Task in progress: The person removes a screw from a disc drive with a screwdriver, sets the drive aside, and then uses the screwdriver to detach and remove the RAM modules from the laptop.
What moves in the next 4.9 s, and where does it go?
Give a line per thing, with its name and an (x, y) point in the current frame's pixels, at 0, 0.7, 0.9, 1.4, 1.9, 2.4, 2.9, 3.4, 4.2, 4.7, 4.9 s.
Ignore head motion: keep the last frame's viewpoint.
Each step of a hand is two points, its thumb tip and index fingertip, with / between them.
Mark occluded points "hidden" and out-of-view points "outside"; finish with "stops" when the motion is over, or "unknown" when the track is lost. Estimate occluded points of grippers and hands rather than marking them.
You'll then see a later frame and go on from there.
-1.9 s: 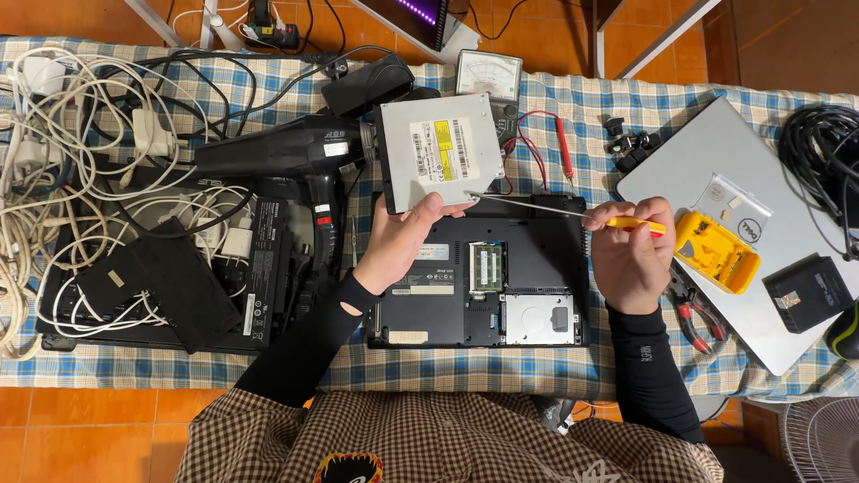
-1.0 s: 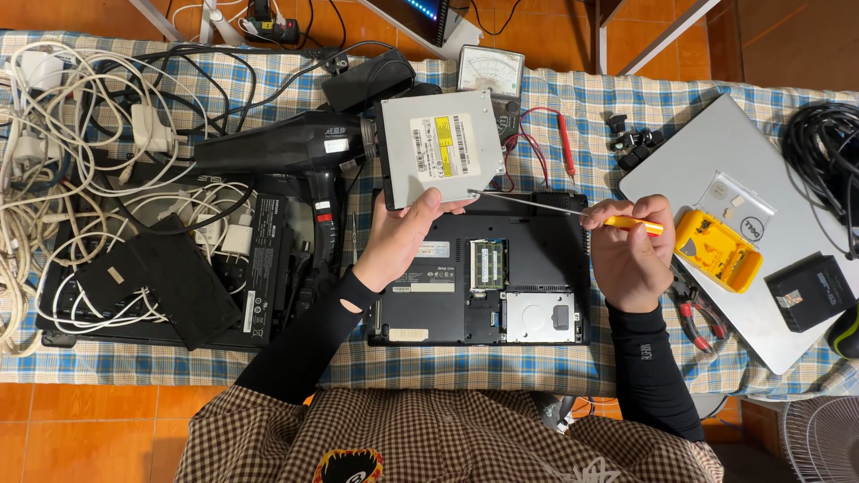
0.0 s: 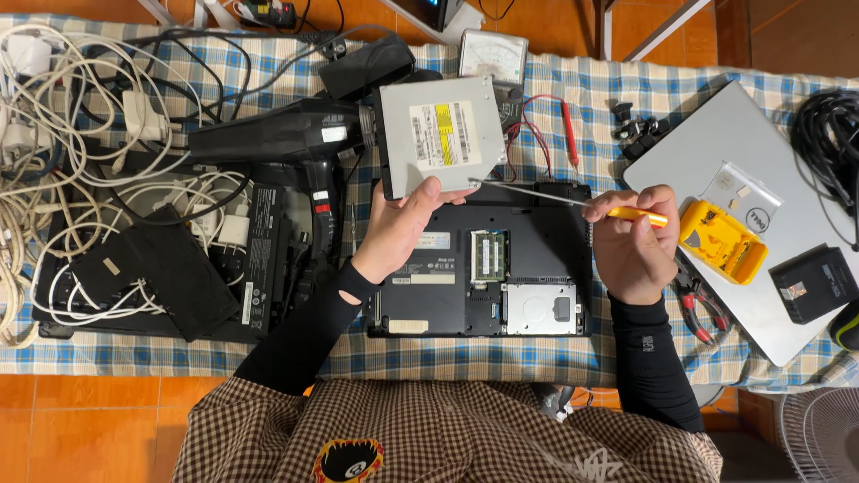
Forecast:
yellow and red screwdriver: (582, 204) (584, 205) (585, 206) (583, 211) (582, 222) (581, 223) (582, 227) stops
right hand: (644, 218)/(640, 210) (646, 220)/(643, 212) (647, 222)/(644, 213) (639, 233)/(639, 223) (625, 251)/(633, 238) (624, 252)/(630, 240) (620, 256)/(626, 250) (619, 260)/(623, 255) (618, 261)/(622, 255) (621, 263)/(624, 258) (625, 263)/(635, 251)

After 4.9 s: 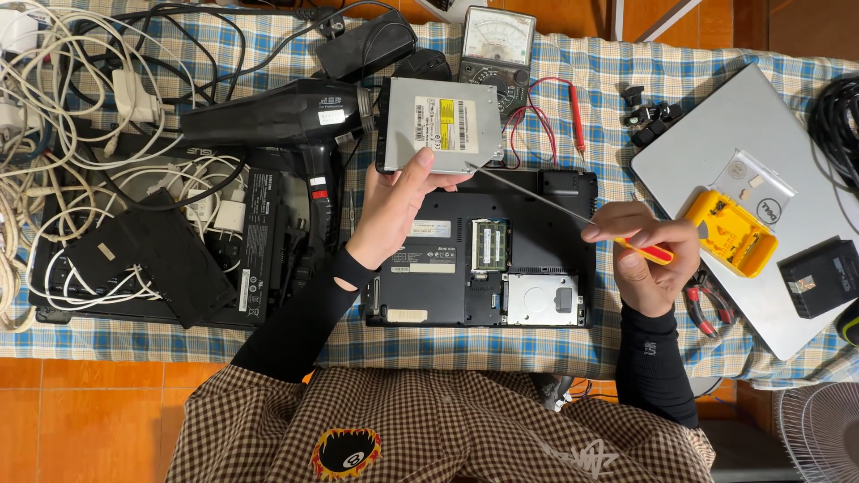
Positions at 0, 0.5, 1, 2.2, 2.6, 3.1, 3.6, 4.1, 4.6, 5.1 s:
yellow and red screwdriver: (588, 220) (603, 213) (603, 211) (597, 212) stops
right hand: (629, 254)/(640, 241) (654, 251)/(661, 235) (671, 239)/(670, 233) (654, 230)/(664, 222) (653, 232)/(661, 225) (649, 235)/(659, 227) (648, 235)/(659, 228) (649, 233)/(658, 225) stops

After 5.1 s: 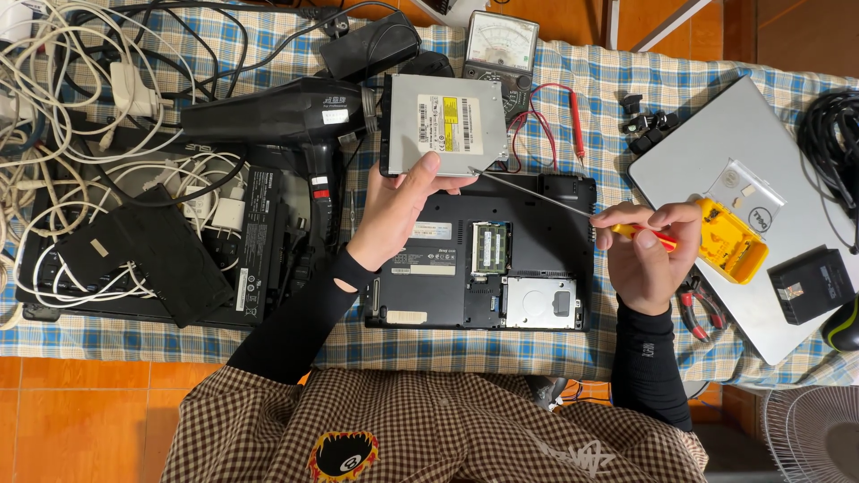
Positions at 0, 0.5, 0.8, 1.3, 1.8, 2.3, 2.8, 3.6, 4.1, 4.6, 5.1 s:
silver optical disc drive: (444, 125) (444, 124) (445, 123) (444, 124) (443, 124) (444, 124) (447, 128) (444, 117) (438, 117) (445, 129) (455, 139)
yellow and red screwdriver: (591, 216) (590, 217) (591, 217) (588, 220) (589, 219) (587, 220) (571, 223) (702, 117) (748, 91) (720, 96) (723, 103)
left hand: (430, 161)/(456, 155) (431, 160)/(455, 154) (431, 160)/(457, 154) (431, 160)/(457, 153) (431, 160)/(455, 154) (431, 160)/(456, 153) (436, 165)/(458, 152) (437, 164)/(457, 148) (435, 167)/(456, 149) (435, 171)/(455, 152) (448, 185)/(464, 167)
right hand: (649, 230)/(656, 226) (648, 231)/(655, 227) (647, 234)/(654, 229) (644, 237)/(648, 234) (645, 235)/(648, 234) (640, 236)/(643, 233) (619, 244)/(617, 240) (768, 130)/(806, 115) (809, 104)/outside (802, 100)/outside (827, 105)/(807, 72)

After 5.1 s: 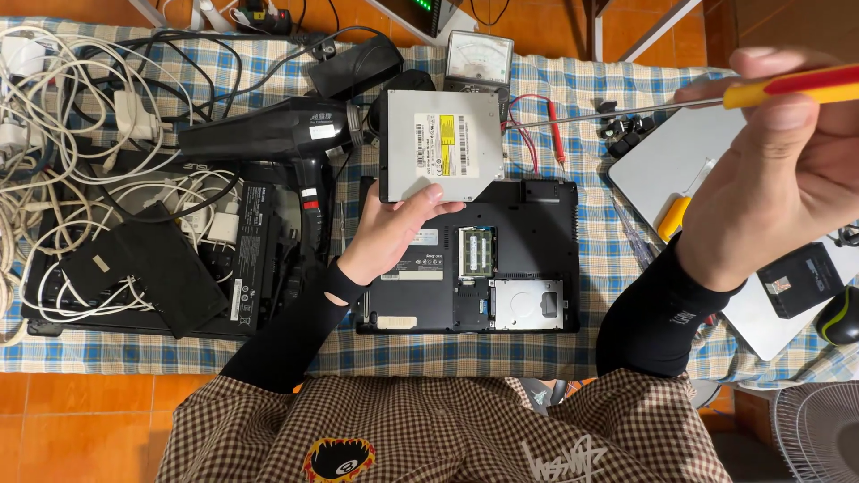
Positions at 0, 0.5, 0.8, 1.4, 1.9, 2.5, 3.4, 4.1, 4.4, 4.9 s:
yellow and red screwdriver: (691, 105) (624, 139) (597, 142) (583, 139) (581, 135) (571, 150) (557, 156) (561, 149) (559, 156) (569, 164)
left hand: (435, 191)/(450, 172) (441, 196)/(412, 211) (441, 198)/(416, 210) (440, 197)/(421, 210) (442, 199)/(444, 192) (446, 200)/(440, 199) (445, 197)/(452, 175) (444, 195)/(451, 172) stops
right hand: (788, 105)/(771, 73) (688, 134)/(723, 74) (658, 137)/(699, 80) (632, 141)/(674, 87) (625, 141)/(671, 91) (610, 153)/(663, 106) (598, 167)/(655, 126) (605, 159)/(649, 107) (613, 159)/(633, 114) (592, 156)/(620, 112)

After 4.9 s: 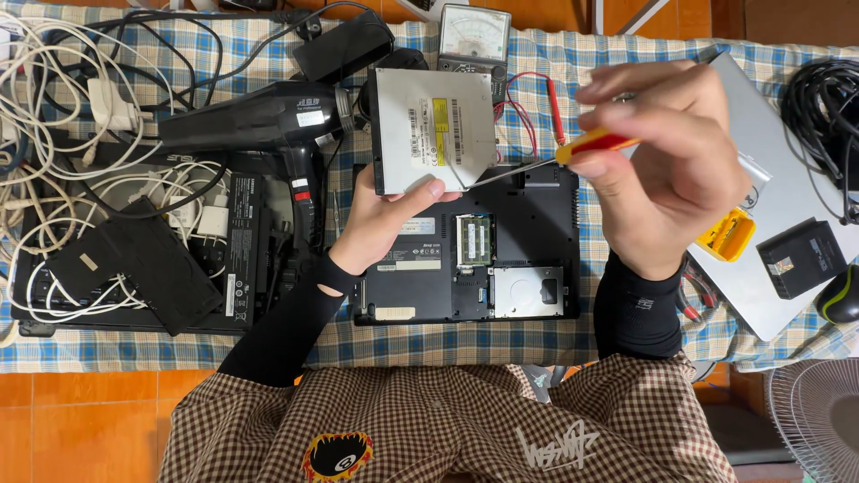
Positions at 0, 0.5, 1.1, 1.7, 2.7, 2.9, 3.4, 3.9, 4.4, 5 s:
silver optical disc drive: (432, 131) (432, 128) (442, 131) (436, 132) (348, 244) (351, 246) (373, 254) (359, 270) (429, 310) (437, 298)
yellow and red screwdriver: (550, 161) (535, 163) (536, 164) (532, 155) (585, 239) (570, 239) (576, 232) stops
left hand: (434, 186)/(441, 160) (435, 185)/(442, 159) (439, 189)/(447, 163) (433, 186)/(442, 157) (324, 274)/(329, 237) (326, 273)/(332, 238) (288, 278)/(319, 232) (296, 307)/(326, 256) (404, 375)/(387, 295) (426, 368)/(372, 270)
right hand: (580, 149)/(608, 101) (567, 168)/(586, 119) (561, 169)/(581, 124) (569, 180)/(594, 113) (596, 272)/(600, 271) (584, 282)/(587, 274) (519, 314)/(528, 284) (518, 330)/(525, 300) (475, 319)/(455, 295) (482, 326)/(464, 286)

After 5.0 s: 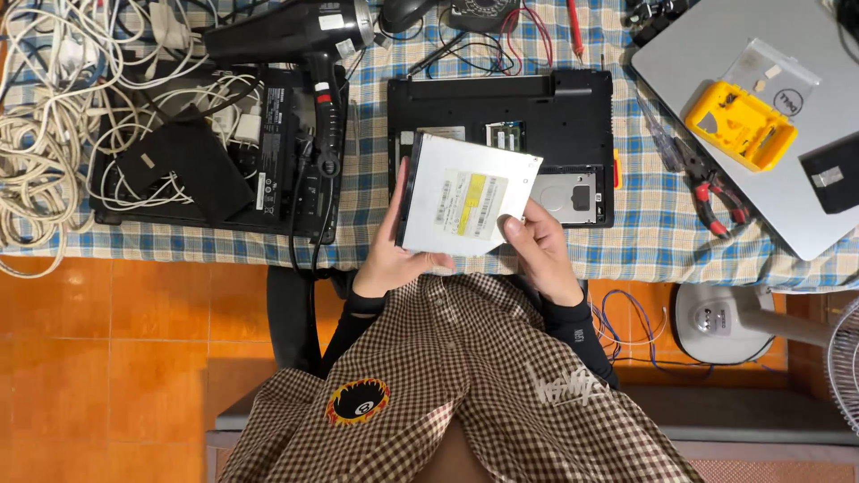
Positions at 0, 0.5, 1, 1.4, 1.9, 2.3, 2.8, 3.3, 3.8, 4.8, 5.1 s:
silver optical disc drive: (466, 197) (461, 189) (470, 182) (439, 218) (420, 213) (439, 194) (344, 165) (355, 169) (370, 176) (405, 179) (406, 177)
left hand: (455, 266)/(405, 167) (451, 258)/(410, 170) (454, 245)/(415, 175) (424, 251)/(392, 155) (415, 274)/(351, 170) (406, 215)/(362, 158) (315, 179)/(290, 156) (325, 181)/(309, 154) (351, 192)/(330, 162) (385, 192)/(358, 159) (376, 164)/(366, 144)
right hand: (510, 223)/(494, 193) (502, 221)/(487, 191) (503, 218)/(493, 189) (487, 235)/(477, 210) (494, 217)/(484, 189) (482, 227)/(471, 199) (482, 182)/(497, 140) (481, 185)/(494, 149) (489, 182)/(503, 144) (518, 193)/(525, 160) (523, 192)/(529, 162)

